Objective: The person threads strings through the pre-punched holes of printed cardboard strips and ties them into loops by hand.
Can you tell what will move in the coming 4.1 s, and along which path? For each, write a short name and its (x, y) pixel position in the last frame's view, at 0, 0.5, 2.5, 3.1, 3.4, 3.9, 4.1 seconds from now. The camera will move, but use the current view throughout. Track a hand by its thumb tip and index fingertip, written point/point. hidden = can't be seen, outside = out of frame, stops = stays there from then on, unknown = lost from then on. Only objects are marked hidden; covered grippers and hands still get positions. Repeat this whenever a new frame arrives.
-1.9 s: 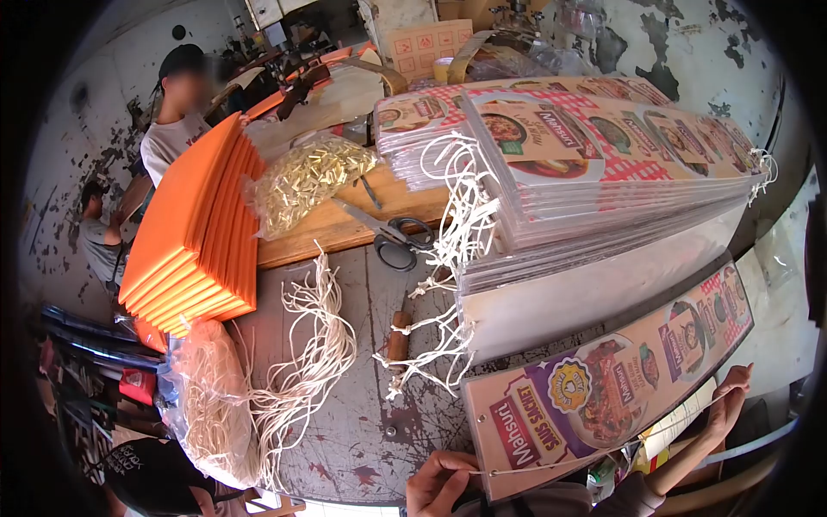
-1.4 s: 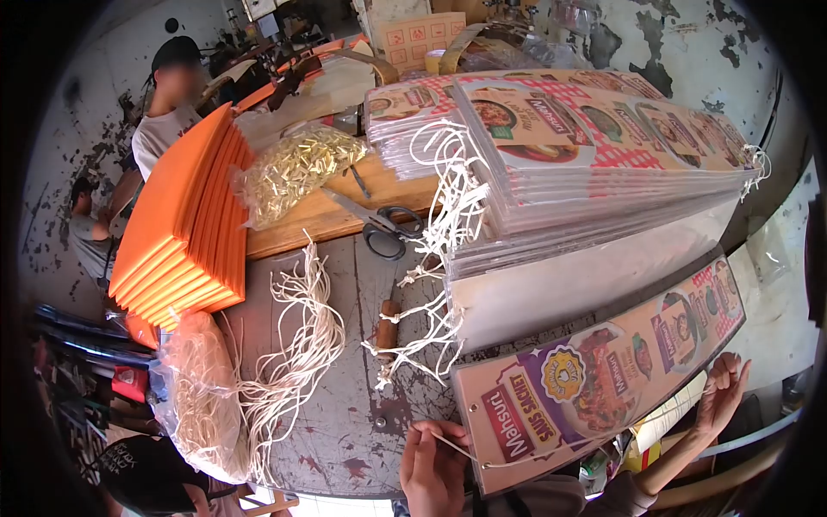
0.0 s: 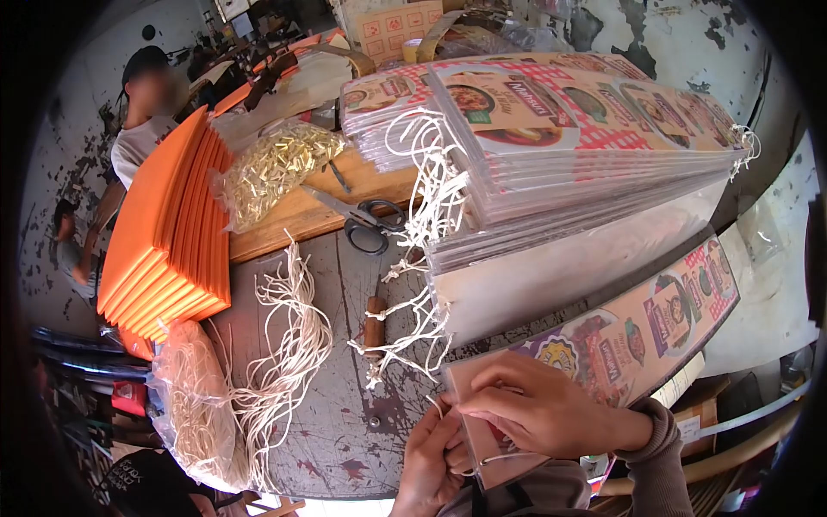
white string: (498, 456) (457, 443) (414, 461) (458, 450) (457, 440) (472, 443) (474, 443)
left hand: (450, 413)/(463, 400) (369, 445)/(380, 446) outside (479, 507)/(468, 503) (483, 495)/(433, 452) outside/(411, 451) outside/(425, 451)
right hand: (484, 438)/(476, 406) (476, 435)/(461, 394) (477, 448)/(480, 378) (494, 505)/(455, 499) (491, 463)/(466, 440) (483, 471)/(495, 455) (487, 466)/(493, 449)

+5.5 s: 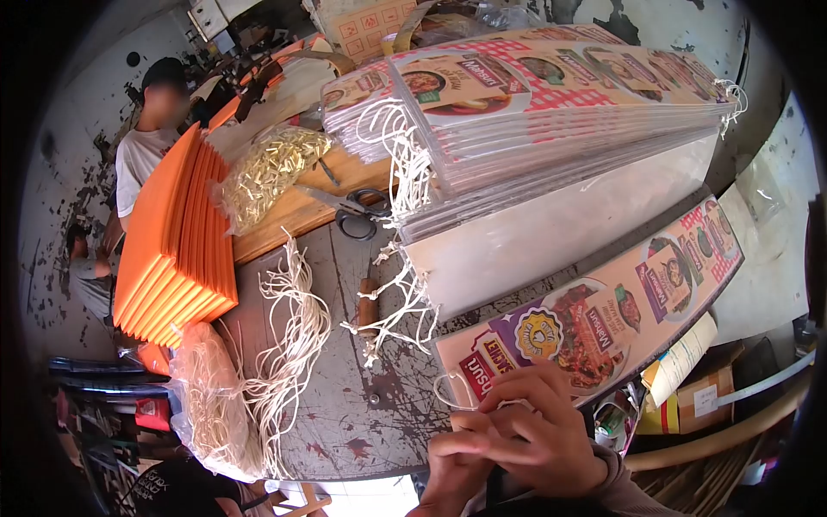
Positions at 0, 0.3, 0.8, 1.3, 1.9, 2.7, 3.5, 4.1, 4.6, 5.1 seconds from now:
white string: (452, 398) (453, 404) (440, 410) (434, 423) (442, 429) (437, 415) (447, 397) (450, 428) (448, 413) (441, 411)
left hand: outside/(474, 443) (434, 508)/(472, 473) (423, 468)/(435, 447) (435, 487)/(454, 485) (447, 491)/(478, 485) (437, 449)/(436, 437) (455, 462)/(439, 455) (429, 453)/(406, 438) (470, 472)/(455, 447) (457, 463)/(448, 447)
right hand: (484, 432)/(487, 420) (492, 436)/(495, 422) (454, 501)/(455, 499) (463, 495)/(470, 489) (493, 494)/(498, 489) (442, 443)/(445, 425) (444, 459)/(440, 437) (466, 455)/(463, 443) (466, 463)/(471, 454) (463, 454)/(468, 447)

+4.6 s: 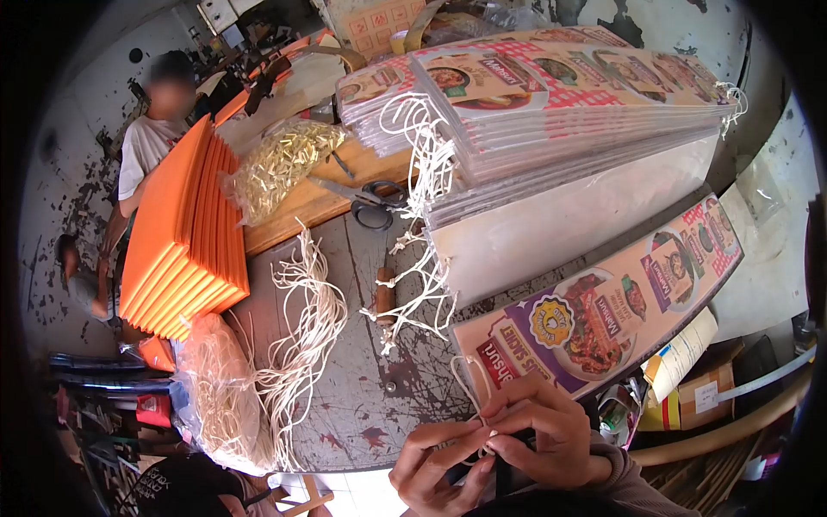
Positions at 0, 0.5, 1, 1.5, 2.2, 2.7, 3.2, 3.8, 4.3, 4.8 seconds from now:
white string: (470, 394) (463, 394) (459, 394) (456, 408) (430, 392) (464, 396) (455, 405) (449, 398) stops
left hand: (493, 452)/(479, 428) (478, 446)/(470, 429) (476, 437)/(470, 425) (456, 492)/(469, 450) (429, 455)/(440, 437) (428, 427)/(435, 421) (459, 445)/(452, 446) (440, 425)/(405, 403) (447, 420)/(441, 420) (445, 414)/(436, 416)
right hand: (488, 443)/(493, 435) (485, 436)/(490, 428) (484, 435)/(488, 428) (484, 448)/(482, 454) (438, 467)/(426, 452) (448, 433)/(453, 415) (453, 440)/(453, 423) (453, 435)/(453, 416) (464, 432)/(457, 414) (466, 427)/(455, 411)

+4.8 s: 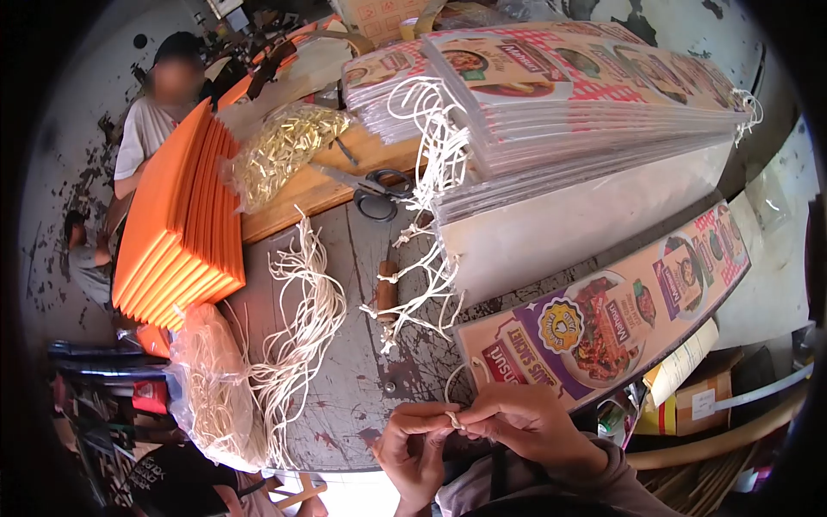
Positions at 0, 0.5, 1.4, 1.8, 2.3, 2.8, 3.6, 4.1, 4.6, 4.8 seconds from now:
printed cardboard strip: (614, 319) (614, 319) (614, 319) (622, 323) (629, 329) (616, 288) (596, 235) stops
white string: (452, 401) (460, 394) (465, 409) (482, 441) (496, 466) (462, 408) (451, 351) stops
printed cardboard strip: hidden hidden hidden hidden hidden (628, 350) (628, 350) (625, 327) stops
left hand: (447, 420)/(437, 421) (399, 444)/(362, 425) (452, 464)/(433, 453) (484, 452)/(491, 417) (495, 445)/(514, 414) (482, 380)/(478, 349) (458, 392)/(433, 347) (487, 363)/(457, 305) (346, 400)/(337, 388) (312, 403)/(302, 399)
right hand: (469, 434)/(458, 417) (491, 411)/(485, 375) (483, 434)/(474, 430) (471, 504)/(460, 509) outside (672, 298)/(680, 270) (645, 271)/(666, 208) (650, 308)/(667, 257) (668, 318)/(679, 275) (658, 339)/(669, 300)

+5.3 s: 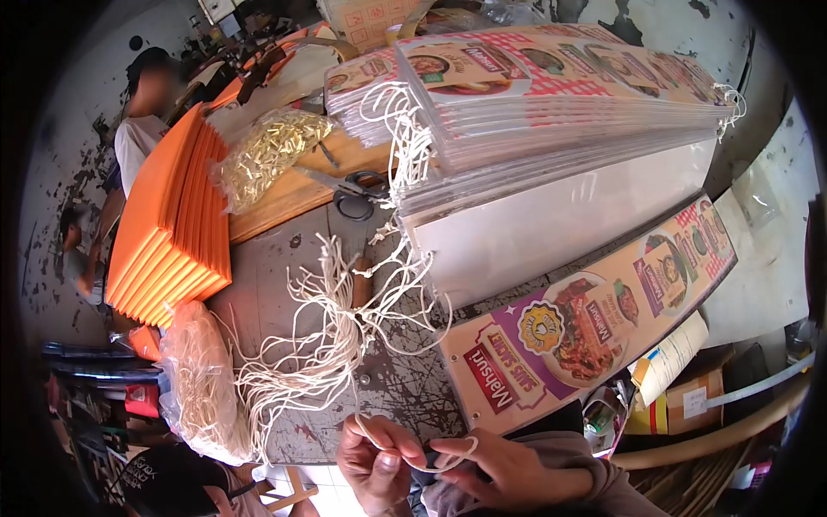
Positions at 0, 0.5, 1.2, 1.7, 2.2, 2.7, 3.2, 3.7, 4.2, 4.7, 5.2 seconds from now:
printed cardboard strip: (594, 321) (594, 321) (594, 321) (596, 317) (596, 318) (597, 310) (599, 313) (597, 314) (603, 316) (607, 322) (614, 318)
white string: (416, 463) (505, 362) (620, 363) (522, 402) (536, 404) (501, 412) (485, 417) (480, 419) (488, 427) (504, 447) (482, 433)
bundle of white strings: (323, 346) (320, 333) (306, 330) stops
left hand: (387, 452)/(374, 442) (379, 383)/(362, 355) (432, 428)/(423, 411) (460, 430)/(457, 421) (460, 429)/(466, 423) (470, 424)/(477, 411) (470, 424)/(476, 410) (473, 425)/(475, 406) (474, 431)/(476, 428) (492, 455)/(479, 450) (404, 402)/(400, 396)
right hand: (455, 476)/(441, 455) (676, 377)/(674, 384) (642, 358)/(639, 350) (536, 401)/(542, 396) (543, 403)/(549, 394) (524, 411)/(522, 402) (510, 427)/(497, 410) (491, 430)/(486, 410) (491, 461)/(493, 416) (529, 448)/(516, 429) (538, 431)/(533, 422)

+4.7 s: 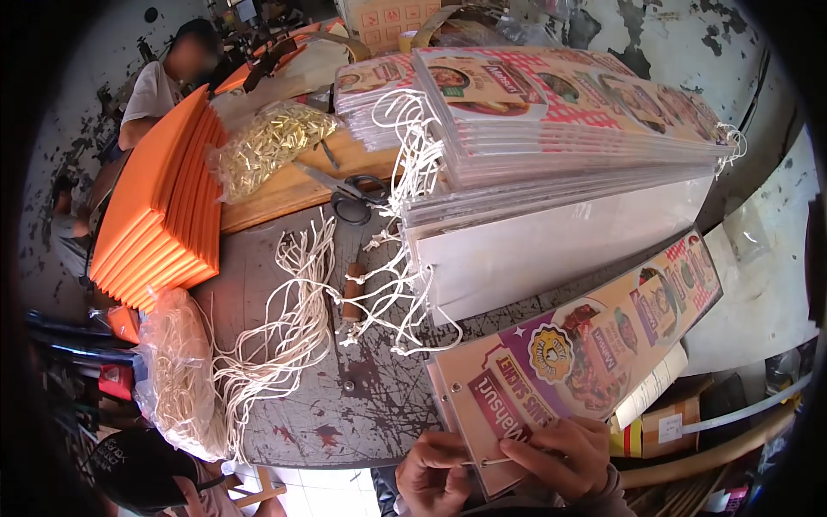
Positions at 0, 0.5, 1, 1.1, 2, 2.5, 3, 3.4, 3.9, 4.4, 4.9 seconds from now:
white string: (488, 461) (468, 447) (456, 439) (453, 438) (489, 452) (566, 421) (560, 441) (488, 435) (480, 439) (489, 452) (437, 370)
left hand: (476, 468)/(463, 463) (391, 412)/(389, 406) (386, 381)/(390, 371) (373, 379)/(376, 369) (460, 420)/(446, 384) (467, 426)/(441, 374) (455, 403)/(455, 377) (450, 397)/(448, 376) (452, 399)/(451, 377) (452, 396)/(446, 389) (407, 388)/(412, 394)
right hand: (513, 463)/(503, 445) (522, 448)/(518, 438) (509, 456)/(507, 443) (507, 454)/(505, 442) (509, 459)/(510, 451) (708, 345)/(690, 376) (727, 313)/(708, 343) (501, 395)/(494, 373) (500, 400)/(481, 372) (488, 402)/(465, 374) (466, 377)/(469, 348)

